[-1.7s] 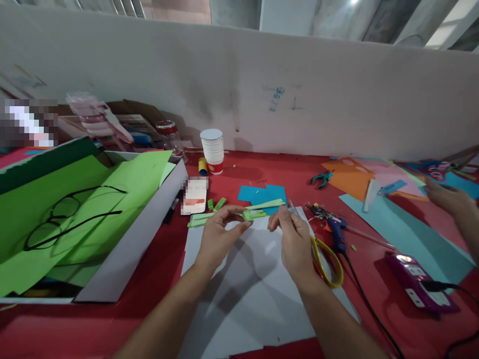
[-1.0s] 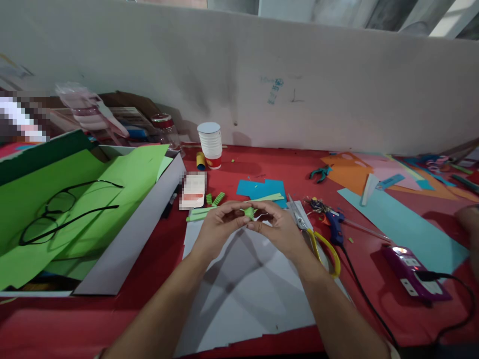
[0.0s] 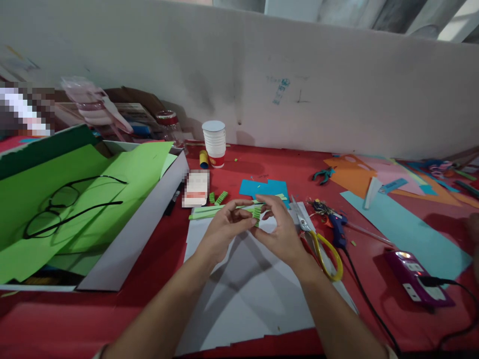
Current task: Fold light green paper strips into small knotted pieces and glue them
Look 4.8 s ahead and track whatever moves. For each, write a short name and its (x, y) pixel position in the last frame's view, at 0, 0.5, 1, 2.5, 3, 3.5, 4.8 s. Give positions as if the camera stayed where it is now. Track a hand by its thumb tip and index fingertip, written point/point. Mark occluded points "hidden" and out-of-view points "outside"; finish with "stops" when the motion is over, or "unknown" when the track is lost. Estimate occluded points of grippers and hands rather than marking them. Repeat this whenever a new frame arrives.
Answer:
small folded green paper piece: (256, 213) (257, 218) (255, 221) (233, 191) stops
left hand: (255, 219)/(252, 205) (247, 207)/(252, 202) (252, 213)/(256, 207) (219, 198)/(220, 204) (219, 201)/(222, 205) (219, 202)/(222, 204) (209, 199)/(214, 191)
right hand: (254, 224)/(254, 198) (252, 223)/(250, 208) (255, 223)/(248, 217) (233, 199)/(232, 185) (233, 200)/(231, 184) (244, 194)/(235, 184) (240, 196)/(237, 186)

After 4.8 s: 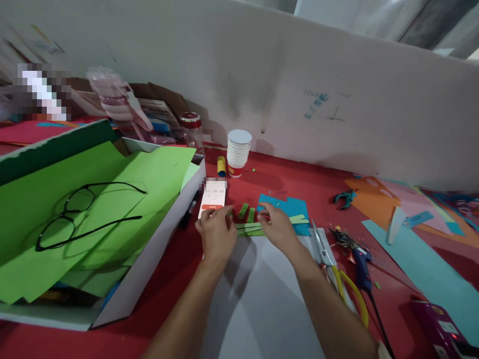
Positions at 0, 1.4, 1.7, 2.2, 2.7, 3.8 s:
pale green paper strip: (253, 225) (253, 225) (253, 225) (253, 225) (253, 225) (255, 155)
right hand: (260, 217)/(257, 204) (265, 263)/(254, 258) (264, 263)/(253, 259) (272, 256)/(260, 249) (275, 248)/(266, 246) (277, 246)/(270, 234)

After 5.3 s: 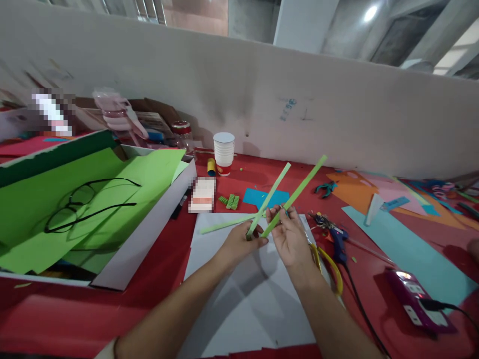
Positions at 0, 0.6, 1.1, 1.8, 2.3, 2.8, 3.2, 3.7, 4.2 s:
pale green paper strip: (269, 197) (275, 208) (284, 207) (300, 206) (270, 185) (189, 179) (275, 184) (263, 218) (248, 218)
bright green paper strip: (296, 194) (301, 169) (327, 170) (373, 172) (414, 212) (289, 176) (317, 181) (317, 177) (298, 177)
left hand: (268, 240)/(262, 237) (263, 228)/(261, 233) (261, 233)/(261, 238) (260, 233)/(261, 242) (220, 196)/(217, 183) (245, 212)/(252, 220) (258, 224)/(258, 235) (261, 222)/(259, 228) (248, 215)/(246, 216)
right hand: (281, 208)/(286, 209) (264, 215)/(261, 217) (274, 213)/(274, 216) (291, 207)/(293, 220) (321, 201)/(318, 208) (252, 228)/(250, 237) (272, 215)/(268, 218) (263, 221)/(264, 226) (257, 224)/(259, 230)

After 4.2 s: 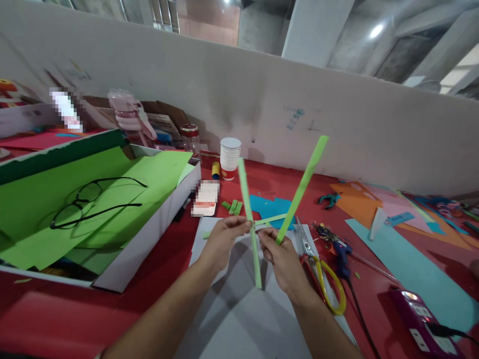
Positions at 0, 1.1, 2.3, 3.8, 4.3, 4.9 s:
pale green paper strip: (251, 225) (256, 237) (256, 240) (270, 235) stops
bright green paper strip: (303, 187) (257, 213) stops
left hand: (252, 223)/(250, 224) (262, 236)/(260, 235) (243, 218)/(244, 221) (220, 204)/(223, 199) (224, 192)/(227, 194) (212, 192)/(228, 188)
right hand: (260, 232)/(262, 239) (264, 231)/(263, 223) (261, 246)/(246, 240) (273, 237)/(263, 228) stops

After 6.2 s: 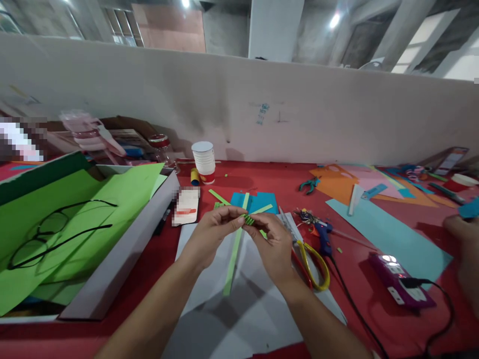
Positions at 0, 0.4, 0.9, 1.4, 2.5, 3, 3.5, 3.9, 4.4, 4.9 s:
small folded green paper piece: (249, 219) (250, 221) (208, 205) stops
pale green paper strip: (237, 239) (237, 239) (237, 239) (234, 232) (216, 238) (217, 209) (219, 207) (221, 205) (232, 213) (244, 227)
left hand: (245, 220)/(247, 214) (244, 220)/(244, 215) (203, 205)/(210, 200) (237, 255)/(237, 236) (234, 230)/(231, 232) (238, 232)/(237, 229) (236, 229)/(239, 229) (234, 227)/(237, 228) (239, 231)/(243, 237) (246, 241)/(248, 248)
right hand: (248, 226)/(249, 218) (250, 226)/(251, 215) (233, 252)/(231, 252) (246, 235)/(244, 220) (240, 238)/(229, 231) (233, 236)/(233, 237) (235, 236)/(235, 240) (235, 233)/(234, 240) (245, 222)/(246, 217) (259, 212)/(259, 222)

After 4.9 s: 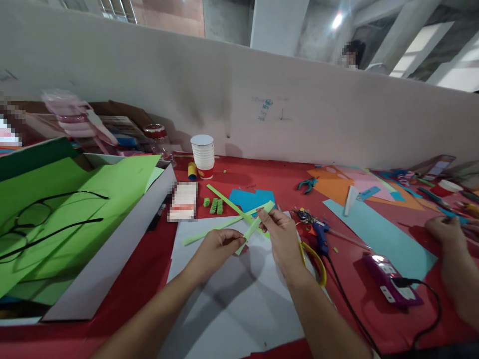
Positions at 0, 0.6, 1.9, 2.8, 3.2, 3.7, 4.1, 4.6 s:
pale green paper strip: (254, 227) (261, 219) (223, 217) (209, 229) (211, 237) (206, 227) (208, 213) (210, 209)
scissors with red and yellow handles: (301, 244) (301, 244) (301, 244) (291, 242) (298, 241) (253, 282) (237, 274) (234, 270)
left hand: (247, 239)/(248, 246) (243, 239)/(236, 240) (201, 206)/(188, 200) (206, 205)/(209, 212) (218, 212)/(225, 219) (218, 212)/(217, 219) (220, 214)/(217, 216) (213, 216)/(213, 223)
right hand: (261, 210)/(260, 220) (270, 207)/(270, 215) (243, 226)/(242, 226) (296, 259)/(296, 247) (303, 261)/(304, 240) (279, 304)/(274, 292) (251, 298)/(245, 283) (263, 276)/(231, 274)

